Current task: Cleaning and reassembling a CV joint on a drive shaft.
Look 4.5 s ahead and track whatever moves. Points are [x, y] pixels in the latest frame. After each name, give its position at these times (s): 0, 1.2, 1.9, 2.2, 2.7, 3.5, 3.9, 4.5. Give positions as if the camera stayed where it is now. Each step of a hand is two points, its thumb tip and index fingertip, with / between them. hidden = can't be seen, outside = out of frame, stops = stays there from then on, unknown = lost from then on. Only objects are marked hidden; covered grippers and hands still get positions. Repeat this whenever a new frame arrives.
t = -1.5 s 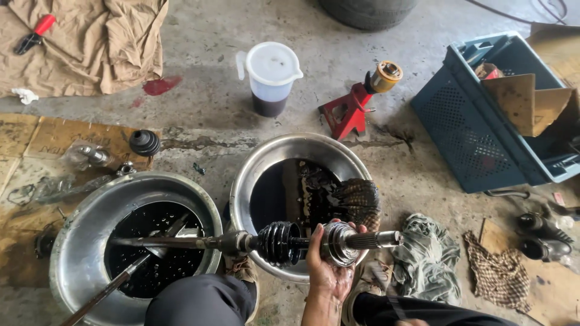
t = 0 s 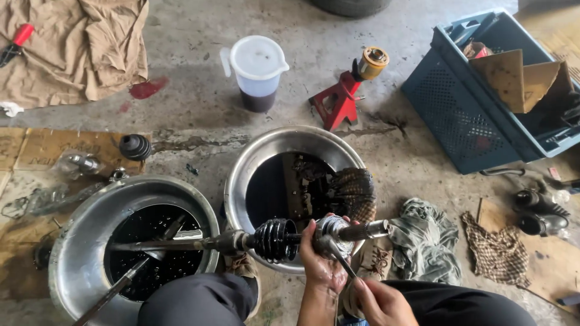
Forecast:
drive shaft with CV joint and black boot: [272, 240] [269, 241] [272, 241] [272, 237] [278, 243] [282, 250] [281, 248] [274, 250]
small black cleaning brush: [343, 260] [348, 270] [336, 257] [345, 262] [328, 287] [325, 252] [324, 294] [331, 298]
left hand: [308, 221]/[332, 214] [305, 223]/[329, 214] [306, 224]/[330, 214] [303, 222]/[329, 211] [300, 233]/[324, 211] [302, 239]/[318, 218] [302, 238]/[320, 216] [297, 239]/[317, 215]
right hand: [357, 284]/[355, 293] [357, 286]/[355, 301] [349, 283]/[347, 296] [356, 286]/[356, 300] [336, 296]/[326, 300] [327, 293]/[308, 288] [326, 301]/[312, 303] [335, 307]/[328, 317]

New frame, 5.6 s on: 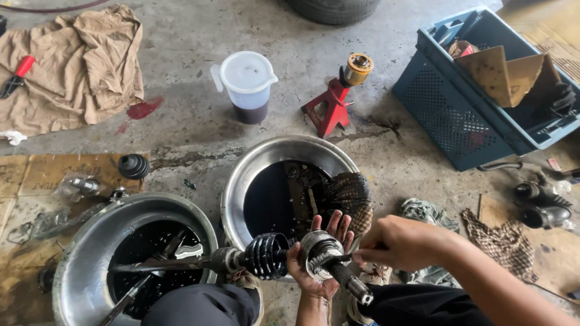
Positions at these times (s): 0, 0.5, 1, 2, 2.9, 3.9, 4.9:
drive shaft with CV joint and black boot: [265, 256] [263, 257] [262, 257] [267, 260] [265, 263] [276, 262] [278, 257]
small black cleaning brush: [344, 258] [343, 257] [334, 260] [334, 255] [344, 259] [348, 273] [351, 277]
left hand: [296, 243]/[320, 214] [292, 241]/[316, 213] [291, 244]/[312, 215] [284, 244]/[312, 208] [291, 240]/[323, 208] [305, 240]/[326, 229] [306, 239]/[328, 229]
right hand: [360, 253]/[365, 261] [364, 259]/[366, 270] [355, 263]/[354, 273] [336, 292]/[327, 288] [352, 290]/[341, 293] [365, 293]/[365, 282] [363, 295]/[360, 287]

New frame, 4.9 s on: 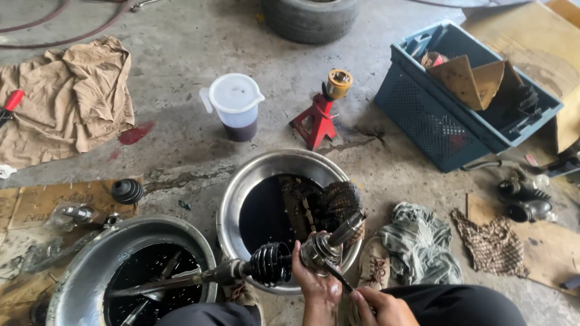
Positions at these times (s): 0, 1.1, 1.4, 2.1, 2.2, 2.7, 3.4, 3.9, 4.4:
drive shaft with CV joint and black boot: [268, 264] [269, 261] [303, 265] [307, 255] [307, 254] [274, 262] [264, 259] [242, 259] [248, 269]
small black cleaning brush: [339, 277] outside outside outside hidden hidden hidden hidden hidden
blue cloth: outside outside outside outside outside [395, 306] [309, 240] [283, 250] [454, 319]
left hand: [295, 244]/[315, 233] [296, 241]/[316, 236] [292, 249]/[313, 246] [300, 240]/[318, 238] [300, 239]/[320, 236] [298, 242]/[312, 237] [297, 246]/[309, 240] [288, 243]/[300, 234] [274, 234]/[289, 226]
right hand: [351, 294]/[348, 286] [454, 283]/[450, 275] outside outside outside unknown

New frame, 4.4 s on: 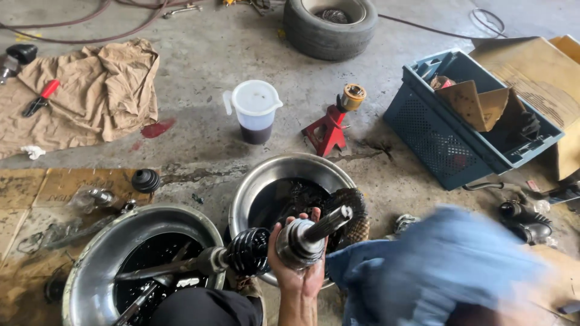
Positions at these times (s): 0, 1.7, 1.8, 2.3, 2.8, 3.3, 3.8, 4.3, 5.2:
drive shaft with CV joint and black boot: [248, 253] [251, 251] [253, 253] [252, 259] [250, 261] [255, 263] [266, 255] [273, 263] [284, 242]
blue cloth: [435, 272] hidden [471, 311] [345, 264] [313, 264] [324, 274] [313, 294] [286, 264] [343, 273]
left hand: [276, 223]/[291, 216] [276, 232]/[290, 222] [276, 232]/[290, 223] [278, 244]/[296, 229] [279, 252]/[295, 239] [286, 244]/[308, 230] [281, 242]/[291, 256] [239, 290]/[258, 232] [260, 264]/[259, 248]

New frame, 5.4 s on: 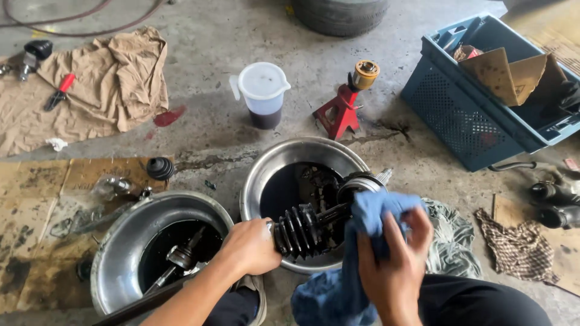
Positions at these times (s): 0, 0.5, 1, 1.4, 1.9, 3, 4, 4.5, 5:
drive shaft with CV joint and black boot: [297, 232] [306, 226] [306, 240] [312, 249] [306, 246] [286, 263] [282, 244] [276, 235] [273, 261]
blue cloth: [358, 258] [352, 255] [360, 256] [358, 263] [351, 249] [374, 302] [319, 294] [330, 289] [321, 288]
left hand: [272, 253]/[270, 244] [276, 252]/[267, 251] [272, 261]/[267, 257] [273, 267]/[268, 259] [273, 269]/[271, 261] [271, 283]/[285, 265] [266, 265]/[268, 252] [269, 252]/[265, 239] [266, 275]/[274, 259]
right hand: [367, 238]/[385, 217] [379, 231]/[383, 209] [389, 237]/[397, 211] [384, 264]/[365, 220] [371, 249]/[365, 213] outside/[383, 286] [353, 303]/[354, 282] [361, 284]/[345, 271] unknown

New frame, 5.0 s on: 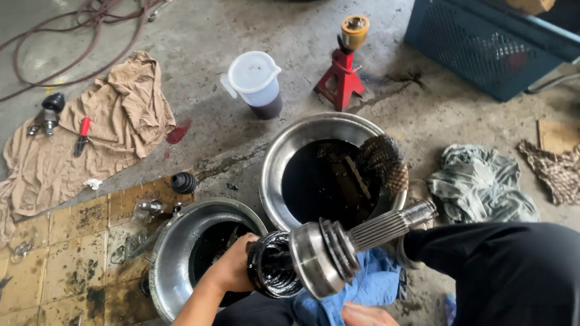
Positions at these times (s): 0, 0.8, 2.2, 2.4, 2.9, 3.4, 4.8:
drive shaft with CV joint and black boot: [276, 264] [262, 237] [238, 214] [238, 220] [241, 221] [252, 215] [260, 215]
blue cloth: [343, 271] [331, 271] stops
left hand: [273, 280]/[276, 262] [265, 253]/[266, 239] [229, 223]/[226, 221] [231, 233]/[228, 225] [248, 231]/[244, 221] [254, 226]/[252, 217] [260, 227]/[256, 218]

